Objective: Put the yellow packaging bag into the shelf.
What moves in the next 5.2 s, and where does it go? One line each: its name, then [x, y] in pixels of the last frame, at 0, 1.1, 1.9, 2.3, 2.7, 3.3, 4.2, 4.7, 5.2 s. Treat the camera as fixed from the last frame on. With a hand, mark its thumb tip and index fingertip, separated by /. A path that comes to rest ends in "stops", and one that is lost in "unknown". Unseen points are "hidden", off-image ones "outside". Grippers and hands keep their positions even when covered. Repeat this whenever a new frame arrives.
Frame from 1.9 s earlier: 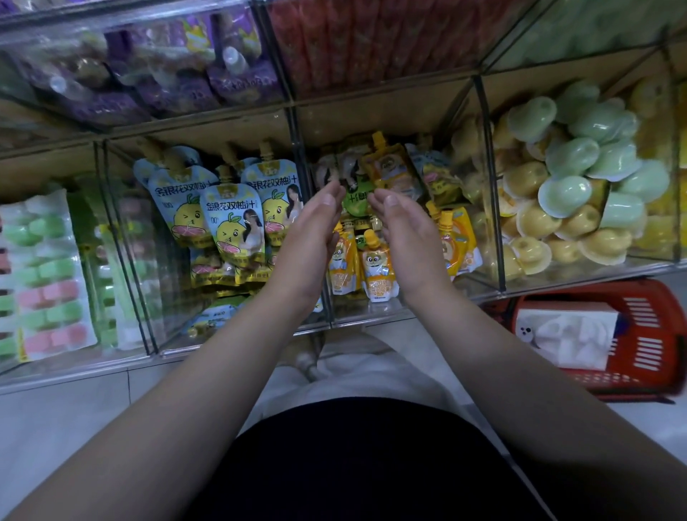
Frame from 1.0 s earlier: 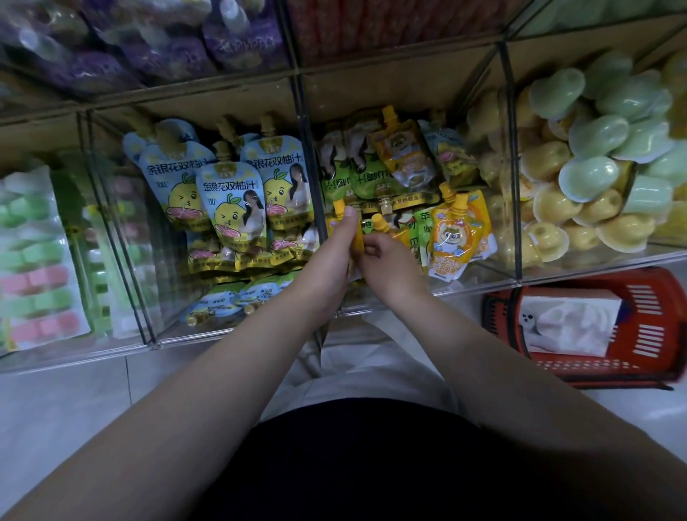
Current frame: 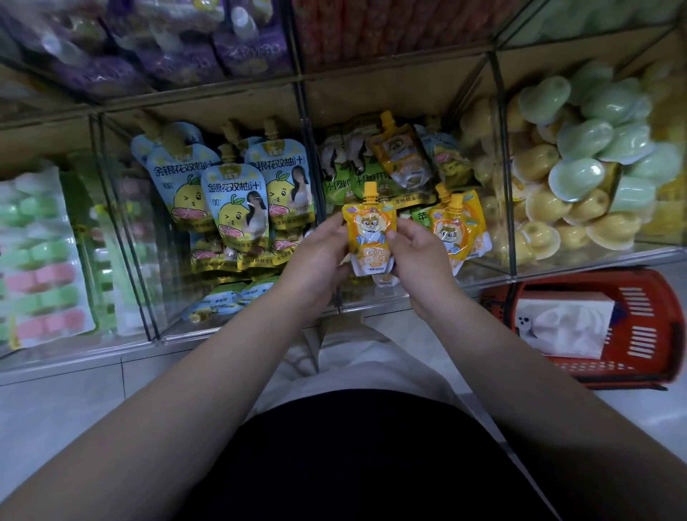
yellow spouted jelly pouch: [370, 233] [202, 215] outside outside outside outside outside outside outside
left hand: [349, 230]/[367, 217] [205, 226]/[208, 182] [11, 200]/[20, 165] outside outside outside outside outside outside
right hand: [388, 231]/[376, 222] [257, 206]/[257, 187] [88, 187]/[78, 162] outside outside outside outside outside outside

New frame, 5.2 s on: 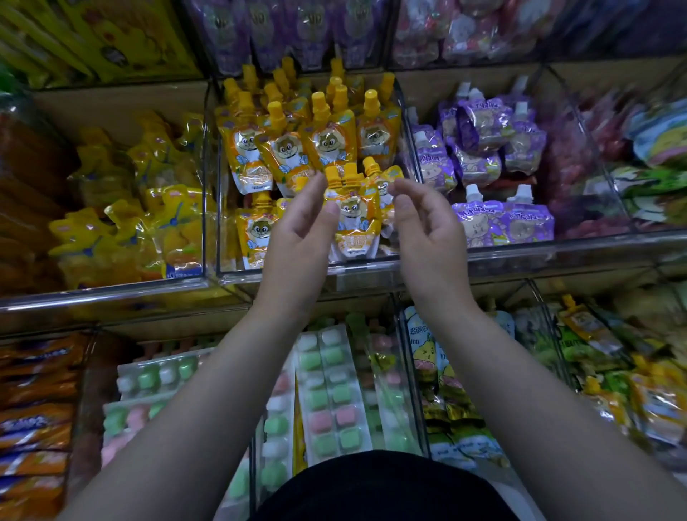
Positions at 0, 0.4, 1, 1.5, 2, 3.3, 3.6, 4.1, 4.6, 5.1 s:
left hand: [336, 200]/[324, 169] [341, 231]/[334, 191] [438, 252]/[428, 211] [536, 263]/[509, 227] [632, 277]/[588, 244] [630, 293]/[605, 282] [636, 306]/[610, 295] [614, 342]/[583, 333] [582, 373]/[593, 382] [590, 377]/[602, 377]
right hand: [399, 196]/[392, 179] [412, 223]/[397, 199] [510, 248]/[484, 226] [609, 257]/[570, 238] outside/[644, 257] [684, 300]/[654, 290] [671, 316]/[644, 307] [640, 352]/[615, 344] [619, 376]/[607, 376] [616, 389]/[602, 371]

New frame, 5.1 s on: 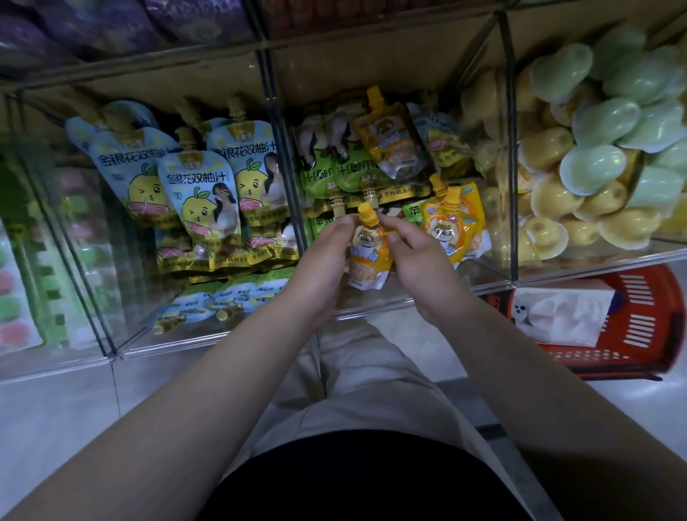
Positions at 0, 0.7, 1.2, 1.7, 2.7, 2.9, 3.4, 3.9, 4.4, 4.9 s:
yellow spouted jelly pouch: [369, 250] [358, 236] [240, 237] outside hidden hidden hidden hidden hidden outside
left hand: [351, 218]/[370, 216] [338, 232]/[357, 222] [239, 223]/[252, 210] [36, 190]/[65, 175] outside unknown
right hand: [387, 231]/[365, 209] [384, 205]/[360, 214] [298, 182]/[266, 197] [123, 142]/[75, 152] outside unknown

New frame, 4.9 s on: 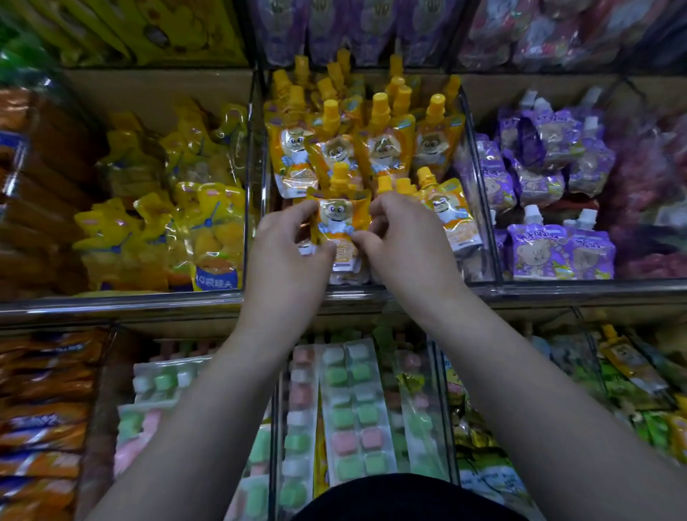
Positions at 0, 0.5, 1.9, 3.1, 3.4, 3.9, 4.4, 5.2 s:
yellow spouted jelly pouch: [340, 222] [349, 236] [341, 236] stops
left hand: [335, 236]/[316, 193] [340, 228]/[339, 198] [553, 359]/[545, 297] outside outside outside/[680, 330] [675, 342]/[654, 333] [611, 338]/[611, 341]
right hand: [350, 228]/[366, 211] [367, 214]/[364, 201] [608, 341]/[559, 304] outside outside outside [671, 348]/[647, 347] [649, 346]/[639, 347]

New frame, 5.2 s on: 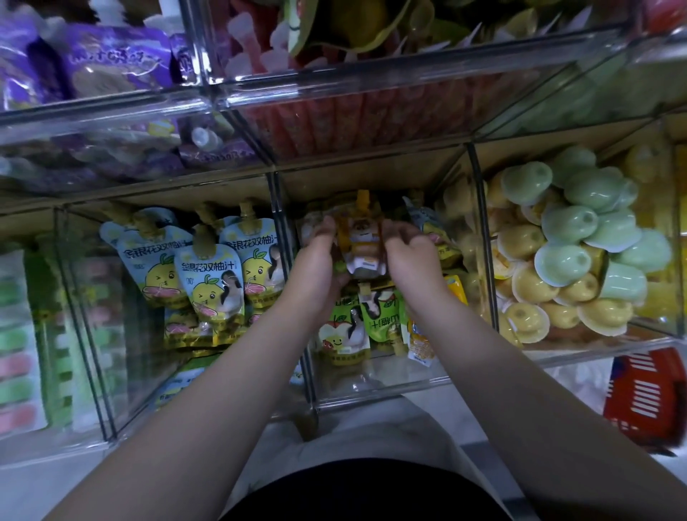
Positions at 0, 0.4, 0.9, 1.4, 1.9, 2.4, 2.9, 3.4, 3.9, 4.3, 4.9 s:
yellow spouted jelly pouch: [362, 238] [335, 247] [247, 276] [84, 324] outside outside outside outside outside outside outside
left hand: [330, 216]/[351, 218] [302, 243]/[315, 218] [216, 295]/[206, 241] [40, 345]/[10, 286] outside outside outside outside outside outside outside
right hand: [385, 220]/[378, 222] [358, 244]/[358, 228] [274, 275]/[277, 251] [122, 317]/[126, 289] outside outside outside outside outside outside outside

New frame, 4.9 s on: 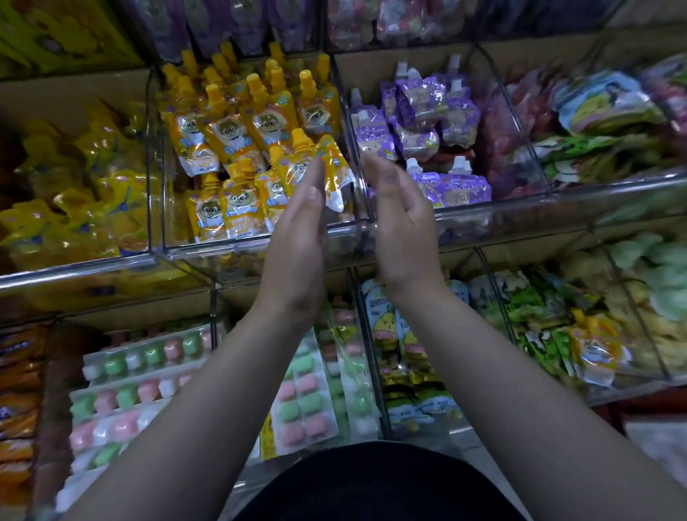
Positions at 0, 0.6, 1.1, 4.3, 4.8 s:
yellow spouted jelly pouch: [597, 350] [597, 350] [597, 350] [588, 350] [567, 343]
left hand: [315, 187]/[318, 157] [431, 202]/[420, 165] [553, 230]/[519, 195] unknown
right hand: [380, 162]/[363, 153] [493, 185]/[460, 172] [602, 210]/[558, 198] [602, 333]/[602, 317] [574, 322]/[588, 302]

